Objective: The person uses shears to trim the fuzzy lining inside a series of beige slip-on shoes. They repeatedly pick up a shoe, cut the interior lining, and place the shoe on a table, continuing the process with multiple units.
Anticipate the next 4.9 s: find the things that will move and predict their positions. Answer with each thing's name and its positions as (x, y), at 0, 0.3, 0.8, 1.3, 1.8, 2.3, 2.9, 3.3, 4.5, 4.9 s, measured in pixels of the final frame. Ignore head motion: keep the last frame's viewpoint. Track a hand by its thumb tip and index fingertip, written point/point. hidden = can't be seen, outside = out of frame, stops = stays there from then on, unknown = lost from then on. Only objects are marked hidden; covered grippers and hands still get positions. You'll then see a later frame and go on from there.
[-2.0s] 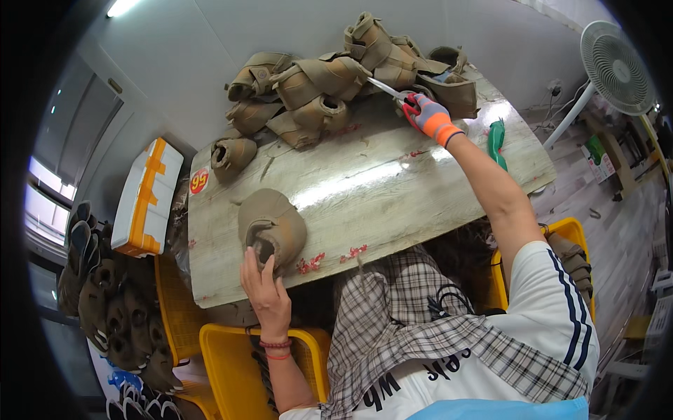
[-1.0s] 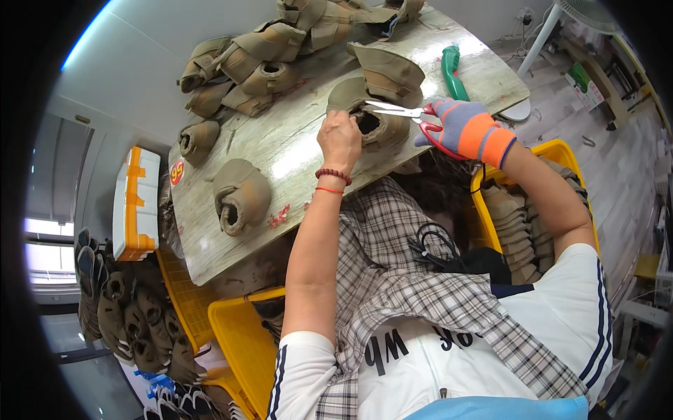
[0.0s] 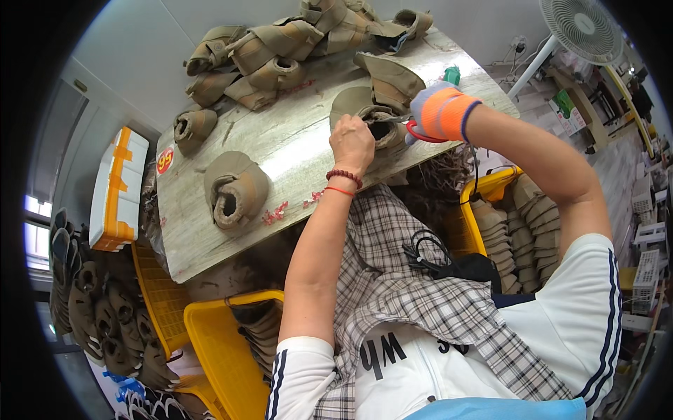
red-handled shears: (406, 123) (423, 119) (449, 111) (409, 81) (403, 88) (407, 95) (343, 173) (379, 157) (389, 145) (385, 144)
beige slip-on shoe: (367, 121) (374, 122) (313, 161) (220, 164) (216, 160) (223, 166) (226, 176) stops
beige slip-on shoe: (392, 80) (392, 80) (392, 80) (392, 80) (385, 101) (383, 102) (327, 183) (318, 156) (347, 142) (345, 141)
left hand: (363, 125)/(360, 130) (360, 125)/(357, 130) (267, 183)/(263, 174) (212, 186)/(207, 180) (208, 155)/(216, 142) (210, 155)/(216, 148) (294, 214)/(309, 201) (301, 185)/(295, 187) (329, 148)/(328, 144) (332, 149)/(330, 146)
right hand: (411, 142)/(433, 120) (428, 147)/(447, 118) (443, 122)/(454, 118) (404, 93)/(418, 87) (397, 102)/(410, 94) (396, 106)/(405, 98) (335, 200)/(343, 181) (361, 163)/(360, 168) (407, 157)/(419, 150) (395, 154)/(415, 146)

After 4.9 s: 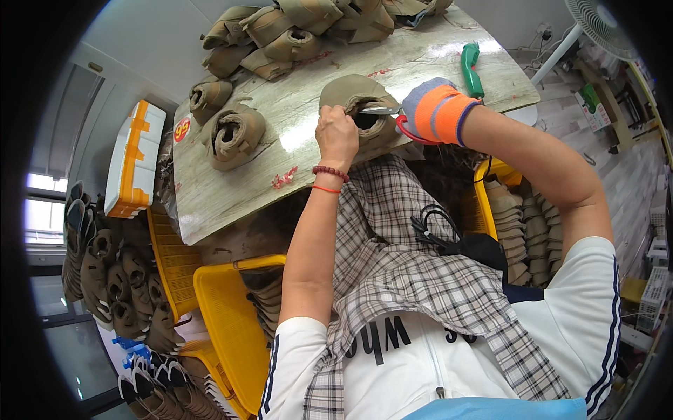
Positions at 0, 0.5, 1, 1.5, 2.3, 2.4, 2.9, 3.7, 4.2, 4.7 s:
red-handled shears: (396, 112) (416, 105) (434, 106) (407, 107) (408, 106) (405, 101) (383, 76) (391, 119) (402, 114) (387, 122)
beige slip-on shoe: (357, 108) (362, 109) (212, 110) (230, 122) (225, 126) stops
beige slip-on shoe: (209, 99) (209, 99) (209, 99) (209, 99) (185, 90) (177, 80) (321, 87) (341, 134) (345, 134) (329, 139)
left hand: (345, 117)/(344, 114) (343, 116)/(342, 112) (190, 129)/(183, 111) (213, 109)/(214, 104) (158, 97)/(159, 91) (150, 82)/(150, 77) (289, 54)/(285, 56) (323, 107)/(315, 112) (323, 108)/(316, 109) (306, 116)/(301, 118)
right hand: (406, 122)/(427, 117) (422, 123)/(439, 104) (429, 125)/(446, 111) (402, 124)/(420, 111) (409, 119)/(415, 109) (399, 115)/(410, 103) (389, 97)/(416, 86) (388, 146)/(424, 130) (416, 134)/(433, 116) (389, 147)/(424, 128)

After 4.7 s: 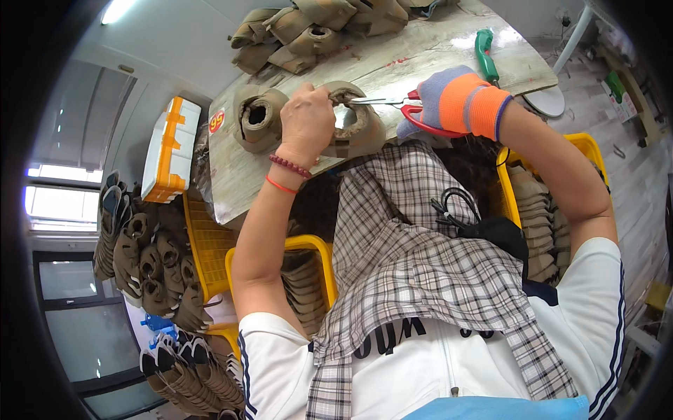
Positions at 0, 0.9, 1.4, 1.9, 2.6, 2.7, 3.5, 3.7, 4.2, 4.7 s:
red-handled shears: (402, 102) (374, 55) (334, 43) (377, 111) (413, 143) (411, 150) (386, 179) (386, 180) (411, 201) (423, 208)
beige slip-on shoe: (351, 120) (266, 110) (251, 105) stops
beige slip-on shoe: (309, 16) (309, 16) (313, 26) (328, 67) (331, 195) (339, 200) (346, 210) stops
beige slip-on shoe: (305, 49) (305, 49) (305, 49) (355, 92) (360, 89) stops
beige shoe with dark underside: hidden hidden hidden (415, 57) (438, 77) stops
left hand: (328, 99)/(324, 101) (244, 95)/(246, 90) (240, 102)/(233, 90) (318, 76)/(305, 54) (359, 241)/(344, 235) (368, 249)/(349, 241) (359, 207)/(360, 201) (357, 207)/(358, 206) (357, 216)/(355, 213) (359, 210)/(358, 208)
right hand: (404, 123)/(438, 107) (374, 66)/(380, 55) (341, 53)/(341, 44) (391, 111)/(385, 98) (414, 156)/(408, 140) (403, 172)/(403, 156) (383, 199)/(392, 180) (383, 199)/(391, 180) (416, 220)/(420, 191) (430, 221)/(440, 206)

